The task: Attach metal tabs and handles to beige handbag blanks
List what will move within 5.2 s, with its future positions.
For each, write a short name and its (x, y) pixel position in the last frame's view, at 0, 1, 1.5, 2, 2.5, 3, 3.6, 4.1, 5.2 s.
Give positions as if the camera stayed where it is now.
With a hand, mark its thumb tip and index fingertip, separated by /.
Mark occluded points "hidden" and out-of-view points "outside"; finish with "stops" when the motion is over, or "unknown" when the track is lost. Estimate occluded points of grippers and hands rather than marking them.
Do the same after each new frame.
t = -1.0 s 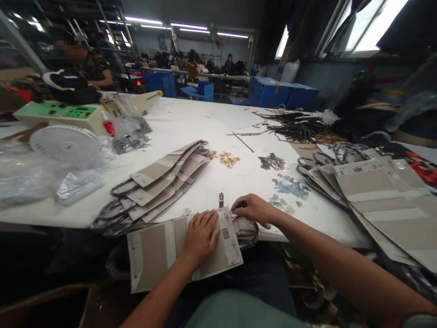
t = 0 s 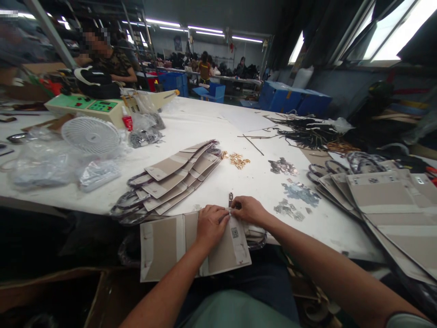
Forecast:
beige and burgundy handbag blank with handles: (191, 244) (194, 243) (203, 248) (201, 249) (202, 250) (204, 243) (207, 248) (204, 244) (205, 240)
left hand: (228, 216)/(230, 214) (226, 215)/(227, 211) (229, 209)/(222, 213) (228, 209)/(223, 208) (228, 209)/(222, 213) (231, 209)/(223, 212) (229, 211)/(224, 205) (242, 271)/(243, 236) (241, 269)/(244, 239)
right hand: (233, 209)/(233, 208) (223, 193)/(231, 205) (222, 187)/(231, 202) (207, 204)/(222, 213) (225, 189)/(234, 205) (233, 187)/(240, 204) (234, 219)/(238, 216) stops

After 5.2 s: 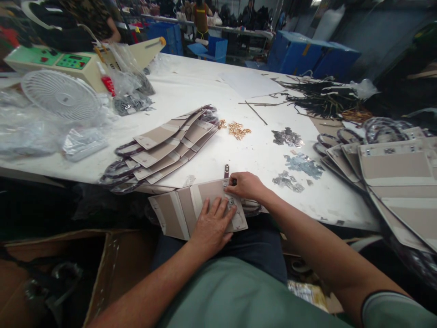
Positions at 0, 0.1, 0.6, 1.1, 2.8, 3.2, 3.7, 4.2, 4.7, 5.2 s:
beige and burgundy handbag blank with handles: (196, 210) (196, 210) (197, 210) (194, 213) hidden (201, 223) (234, 218) (237, 197) (236, 193) (230, 189)
small hand tool with wrapped grip: hidden hidden (240, 194) (221, 188) (279, 229) hidden hidden hidden hidden (274, 184)
right hand: (227, 188)/(232, 187) (227, 180)/(235, 183) (259, 165)/(258, 178) (207, 182)/(219, 194) (287, 197)/(273, 198) (281, 211)/(269, 181) (291, 161)/(271, 172) (296, 144)/(271, 154) (277, 143)/(271, 160) (268, 139)/(255, 146)

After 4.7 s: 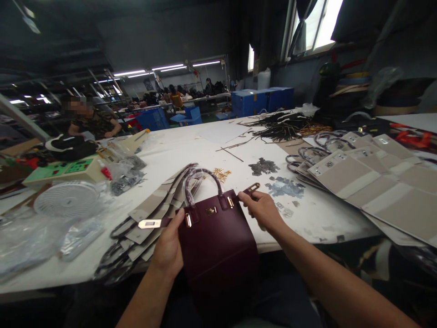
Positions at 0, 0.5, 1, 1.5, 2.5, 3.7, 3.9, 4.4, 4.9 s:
beige and burgundy handbag blank with handles: (218, 251) (213, 249) (204, 253) (216, 254) (219, 245) (219, 247) stops
small hand tool with wrapped grip: hidden (250, 229) (243, 231) (219, 211) (205, 203) (205, 205) (204, 196) hidden hidden
left hand: (188, 210)/(200, 204) (189, 211)/(194, 205) (180, 215)/(183, 210) (198, 217)/(197, 217) (202, 212)/(201, 215) stops
right hand: (239, 193)/(243, 205) (231, 193)/(227, 197) (216, 200)/(216, 196) (212, 184)/(212, 186) (192, 183)/(196, 190) (192, 185)/(197, 190) (196, 173)/(199, 180) (211, 207)/(214, 205) (232, 201)/(236, 202)

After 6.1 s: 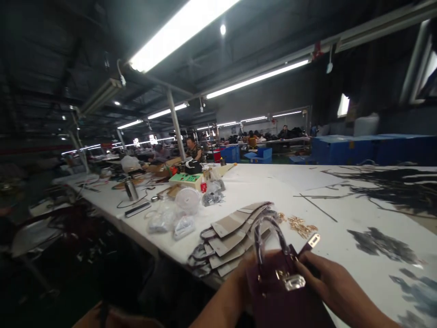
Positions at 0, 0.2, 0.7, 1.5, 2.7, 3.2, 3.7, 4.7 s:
beige and burgundy handbag blank with handles: (287, 296) (281, 310) outside outside outside outside outside outside
left hand: (262, 241)/(280, 259) (281, 272)/(282, 278) (301, 323)/(304, 308) (320, 304)/(319, 309) (310, 291)/(308, 292) (312, 290)/(319, 292) unknown
right hand: (296, 263)/(301, 275) (290, 275)/(296, 287) (298, 300)/(303, 311) (310, 285)/(323, 310) (311, 273)/(332, 309) (330, 270)/(346, 301) outside/(299, 304) outside/(380, 285)

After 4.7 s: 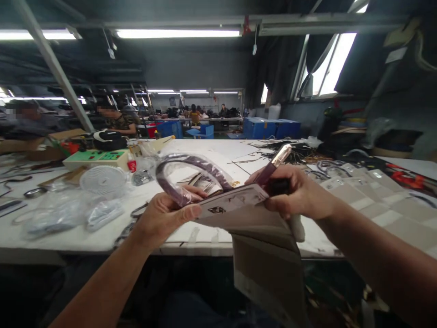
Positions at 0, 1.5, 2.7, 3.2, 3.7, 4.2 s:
beige and burgundy handbag blank with handles: (256, 237) (262, 257) (273, 252) (273, 257) (270, 252) (269, 264)
small hand tool with wrapped grip: (296, 224) (248, 223) (234, 234) (231, 236) (228, 237) hidden
left hand: (201, 208)/(202, 207) (231, 248)/(232, 250) (233, 243)/(232, 246) (233, 247)/(231, 251) (232, 247)/(232, 249) (233, 245)/(232, 246)
right hand: (262, 206)/(250, 193) (239, 204)/(240, 209) (240, 215)/(243, 230) (209, 223)/(219, 234) (229, 213)/(234, 229) (238, 231)/(241, 231)

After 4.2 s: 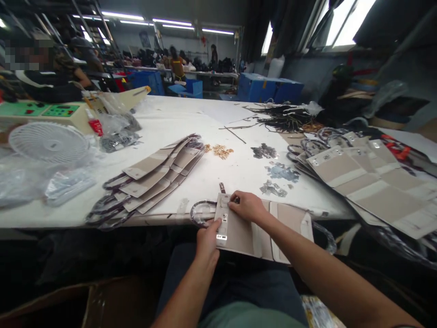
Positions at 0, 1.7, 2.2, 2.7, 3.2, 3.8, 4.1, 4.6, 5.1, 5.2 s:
beige and burgundy handbag blank with handles: (261, 233) (248, 223) (249, 223) (250, 224) (252, 224) (251, 230) (249, 230) (252, 232) (254, 230) (254, 229)
small silver metal tab: hidden hidden hidden hidden (291, 164) (226, 195) stops
left hand: (224, 217)/(223, 217) (216, 205)/(219, 196) unknown
right hand: (230, 203)/(233, 202) (231, 194)/(232, 193) (290, 169)/(291, 169) (292, 172)/(290, 172) (293, 165)/(291, 168) (229, 199)/(231, 201) stops

